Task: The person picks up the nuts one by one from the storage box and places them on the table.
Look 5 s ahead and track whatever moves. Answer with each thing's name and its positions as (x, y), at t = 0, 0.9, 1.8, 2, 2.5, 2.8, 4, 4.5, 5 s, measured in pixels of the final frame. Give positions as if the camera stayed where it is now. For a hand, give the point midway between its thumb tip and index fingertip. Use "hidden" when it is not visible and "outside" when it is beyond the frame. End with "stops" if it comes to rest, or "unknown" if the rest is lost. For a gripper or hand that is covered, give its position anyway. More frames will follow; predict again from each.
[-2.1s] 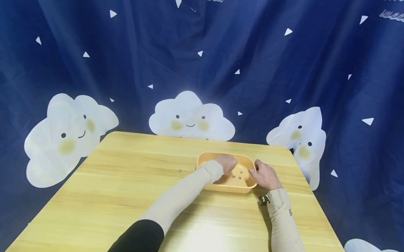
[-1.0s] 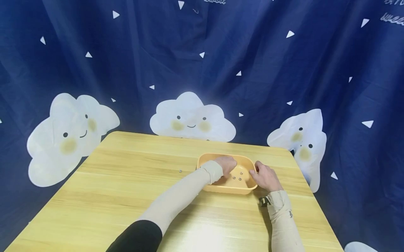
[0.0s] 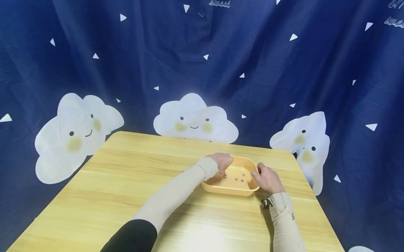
small metal hex nut: hidden hidden hidden hidden hidden hidden (187, 162) (177, 165) (176, 168)
left hand: (222, 171) (217, 169) (209, 165) (207, 164) (203, 164) (201, 162) (186, 163) (175, 165) (174, 168)

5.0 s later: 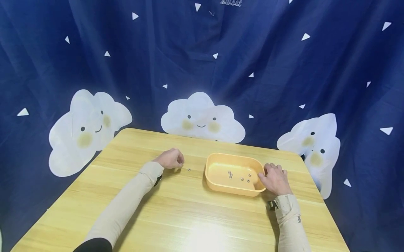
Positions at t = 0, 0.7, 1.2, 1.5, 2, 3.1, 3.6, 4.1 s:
left hand: (181, 166) (183, 170) (185, 171) (185, 171) (185, 171) (189, 158) (199, 156) (209, 157)

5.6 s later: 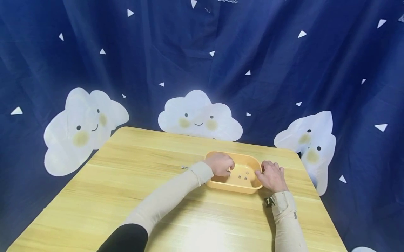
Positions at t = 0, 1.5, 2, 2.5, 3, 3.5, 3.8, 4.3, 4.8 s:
left hand: (229, 173) (230, 176) (231, 176) (231, 178) stops

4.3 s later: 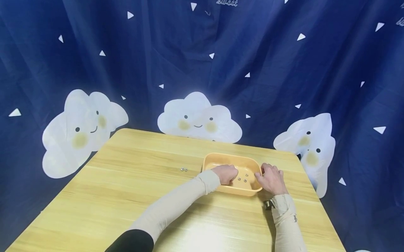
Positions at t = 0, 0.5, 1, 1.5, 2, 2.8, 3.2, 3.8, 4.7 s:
left hand: (229, 183) (228, 181) (228, 181) (225, 180) (225, 179) (225, 179) (223, 180) (220, 178) (212, 175)

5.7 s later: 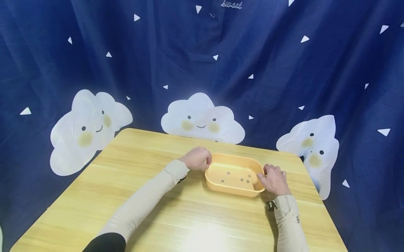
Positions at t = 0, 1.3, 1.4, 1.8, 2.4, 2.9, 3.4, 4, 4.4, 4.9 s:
left hand: (208, 166) (185, 165) (184, 165) (180, 168) (180, 170) (181, 170) (181, 170) (180, 161) (191, 152) (213, 157)

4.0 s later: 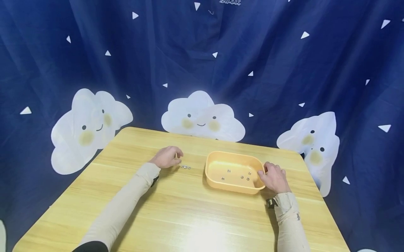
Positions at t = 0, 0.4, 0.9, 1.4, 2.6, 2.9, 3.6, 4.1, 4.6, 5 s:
left hand: (180, 159) (191, 150) (213, 155) (225, 168) (221, 177) stops

